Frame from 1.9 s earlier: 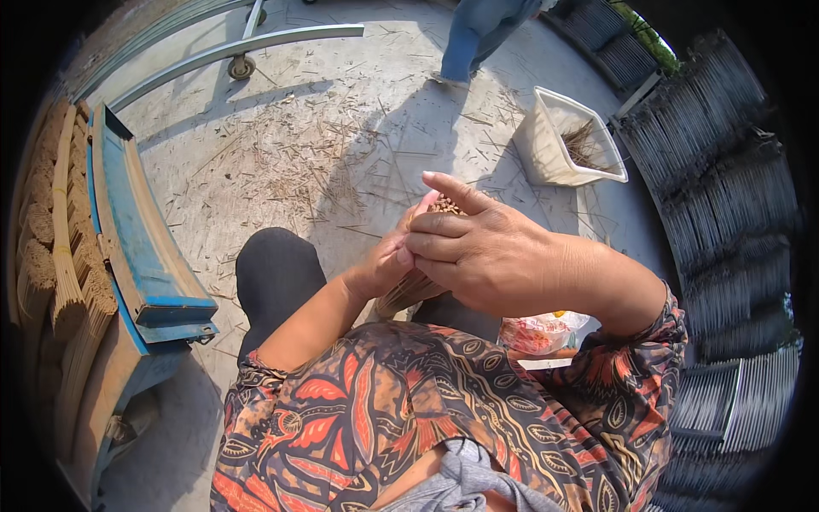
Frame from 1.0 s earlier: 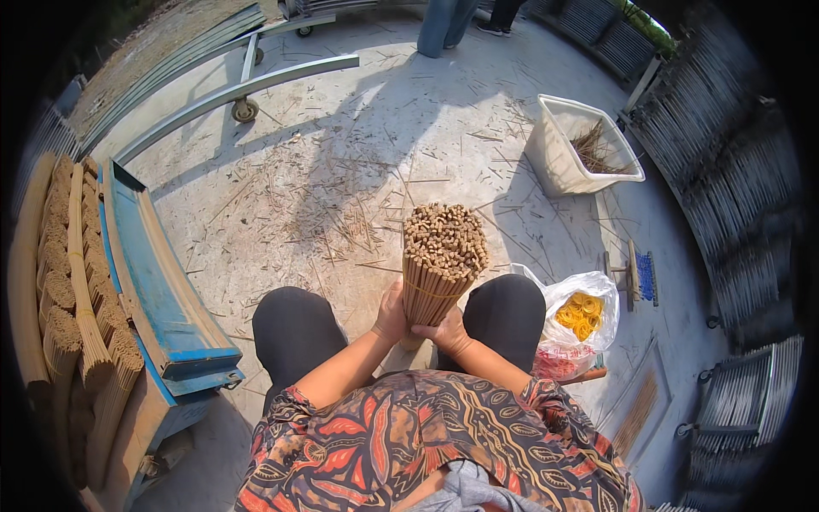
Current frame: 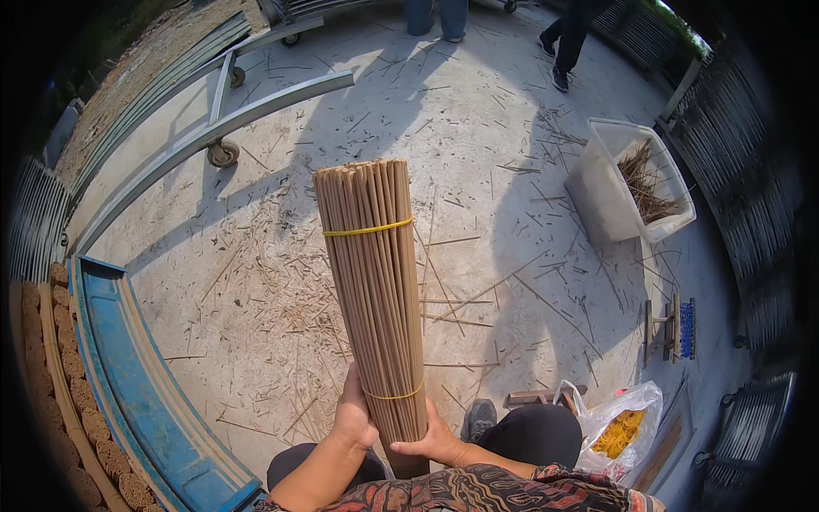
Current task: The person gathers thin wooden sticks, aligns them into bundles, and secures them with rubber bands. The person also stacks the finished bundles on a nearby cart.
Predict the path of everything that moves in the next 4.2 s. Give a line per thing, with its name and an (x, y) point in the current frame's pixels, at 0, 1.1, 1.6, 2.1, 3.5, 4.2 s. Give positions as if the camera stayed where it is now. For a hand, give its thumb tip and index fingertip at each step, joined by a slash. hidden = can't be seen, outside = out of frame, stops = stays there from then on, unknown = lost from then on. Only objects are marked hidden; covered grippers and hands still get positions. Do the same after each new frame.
banded bundle of wooden sticks: (383, 326) hidden hidden hidden hidden (56, 414)
left hand: (356, 362)/(385, 357) (100, 408)/(171, 406) unknown

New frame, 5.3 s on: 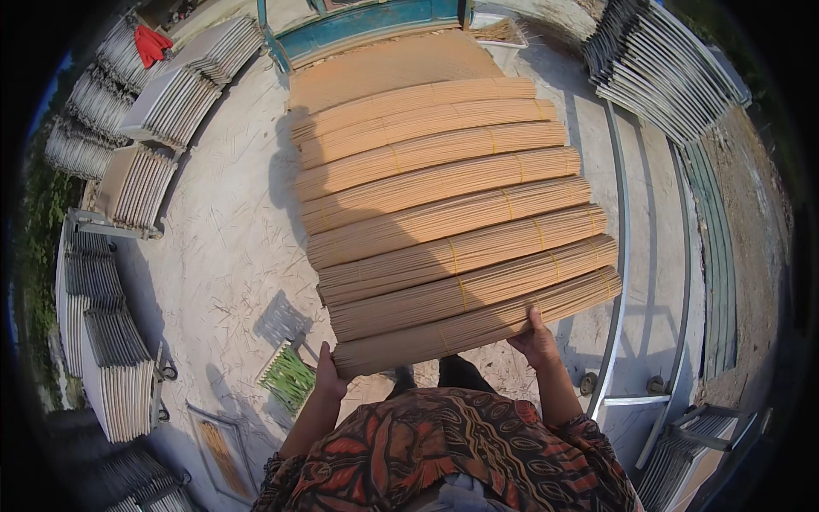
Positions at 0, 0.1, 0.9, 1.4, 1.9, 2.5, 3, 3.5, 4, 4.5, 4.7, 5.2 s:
banded bundle of wooden sticks: (473, 328) (474, 325) (486, 327) (450, 252) stops
left hand: (321, 342)/(349, 341) (321, 343)/(348, 342) (331, 333)/(319, 325) (389, 308)/(366, 291) (397, 321)/(369, 308) stops
right hand: (536, 309)/(521, 311) (535, 307)/(521, 309) (532, 302)/(519, 315) (520, 155)/(512, 154) (442, 91)/(452, 90) (417, 89)/(418, 85) (418, 95)/(416, 79) (434, 143)/(421, 118) (425, 129)/(415, 110) (425, 145)/(418, 122) (431, 168)/(421, 145) (433, 181)/(420, 152)

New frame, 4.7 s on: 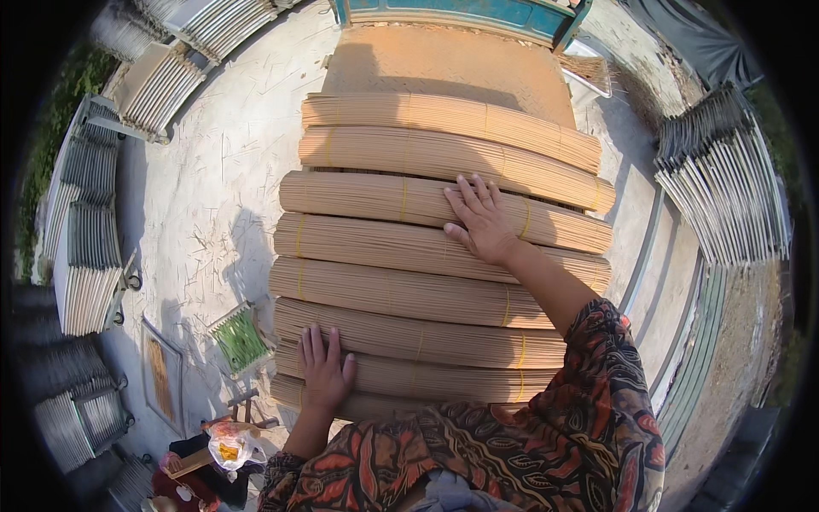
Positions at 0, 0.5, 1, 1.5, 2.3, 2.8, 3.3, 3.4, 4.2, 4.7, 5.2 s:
banded bundle of wooden sticks: (390, 410) (390, 410) (390, 410) (390, 410) (390, 410) (390, 410) (463, 440) (462, 443) (473, 428) (468, 417) (452, 412)
banded bundle of wooden sticks: (438, 250) (438, 250) (445, 242) (450, 236) stops
banded bundle of wooden sticks: (431, 297) (431, 297) (431, 297) (434, 284) (449, 277) stops
banded bundle of wooden sticks: (425, 342) (425, 342) (425, 342) (425, 342) (429, 332) (434, 326) (447, 313) stops
banded bundle of wooden sticks: (418, 380) (418, 380) (418, 380) (418, 380) (418, 380) (431, 372) (449, 368) (447, 365) (443, 343) stops
left hand: (350, 358)/(332, 330) (350, 355)/(333, 328) (349, 351)/(334, 323) (376, 347)/(332, 310) (398, 391)/(390, 344) (394, 384)/(389, 335) (392, 372)/(382, 323) (391, 372)/(381, 323) (356, 385)/(359, 359) (356, 394)/(355, 369) (369, 399)/(356, 374)
right hand: (446, 224)/(447, 187) (441, 243)/(441, 200) unknown

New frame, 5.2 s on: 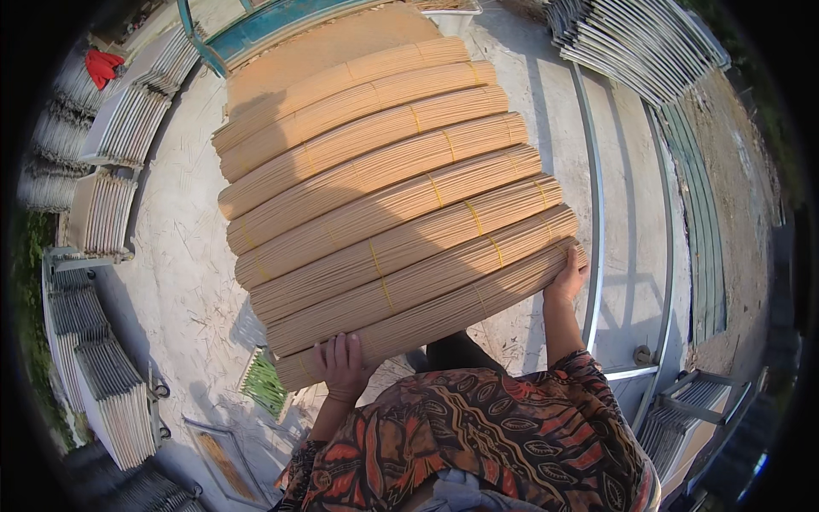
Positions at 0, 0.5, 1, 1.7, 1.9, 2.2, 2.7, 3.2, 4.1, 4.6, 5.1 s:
banded bundle of wooden sticks: (442, 315) (440, 316) (430, 324) (367, 375) (367, 375) (367, 375) (367, 375) hidden hidden hidden hidden
left hand: (381, 359)/(353, 336) (380, 359)/(352, 336) (360, 358)/(339, 335) (333, 336)/(313, 319) (332, 376)/(309, 364) (388, 437)/(379, 439) (452, 430)/(449, 429) (498, 470)/(499, 469) (557, 444)/(555, 440) (567, 483)/(566, 477) (573, 509)/(573, 503)
right hand: (573, 244)/(582, 249) (572, 245)/(577, 252) (550, 249)/(575, 233) (509, 233)/(519, 206) (486, 241)/(495, 205) (452, 274)/(451, 237) (368, 341)/(343, 325) (391, 445)/(377, 442) outside (439, 491)/(429, 484) outside

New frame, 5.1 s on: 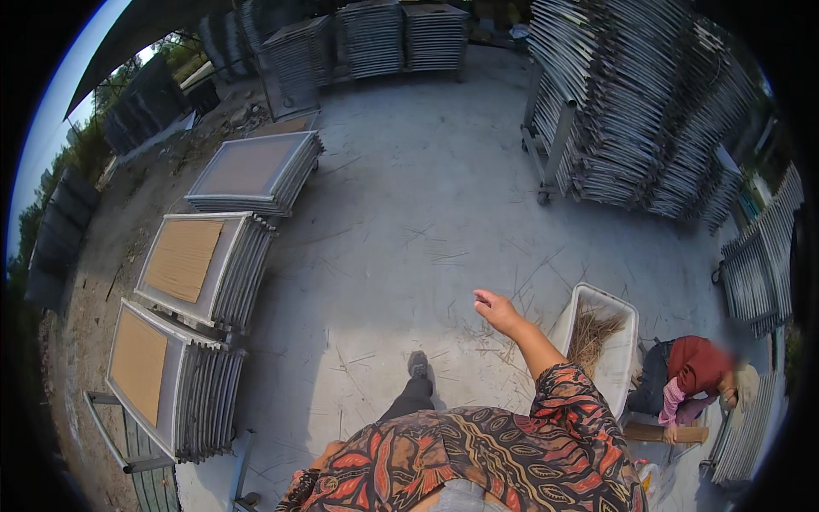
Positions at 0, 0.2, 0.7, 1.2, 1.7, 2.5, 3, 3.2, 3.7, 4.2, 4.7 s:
single thin wooden stick: hidden hidden hidden hidden hidden hidden hidden hidden hidden (348, 14) outside
left hand: (346, 437)/(344, 436) (342, 364)/(341, 366) (345, 231)/(341, 236) (337, 163)/(335, 169) (352, 61)/(351, 66) (331, 7)/(333, 9) (339, 12)/(336, 15) stops
right hand: (477, 308)/(477, 297) (495, 342)/(498, 337) (500, 245)/(500, 249) (432, 121)/(436, 124) (449, 112)/(450, 114) outside (398, 2)/(401, 5) (395, 3)/(398, 6) (376, 1)/(377, 2) (348, 13)/(351, 13) outside

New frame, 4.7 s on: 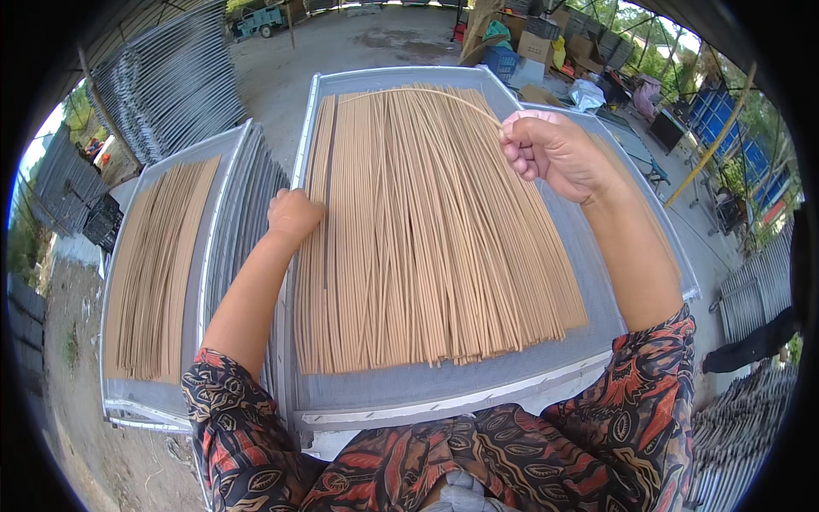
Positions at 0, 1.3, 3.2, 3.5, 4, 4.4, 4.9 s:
bunch of loose wooden sticks: (422, 224) (437, 231) (692, 449) outside hidden hidden hidden
left hand: (316, 205)/(299, 202) (321, 192)/(318, 201) (714, 433)/(698, 223) unknown
right hand: (508, 131)/(509, 141) (515, 184)/(526, 191) (634, 486)/(754, 370) unknown

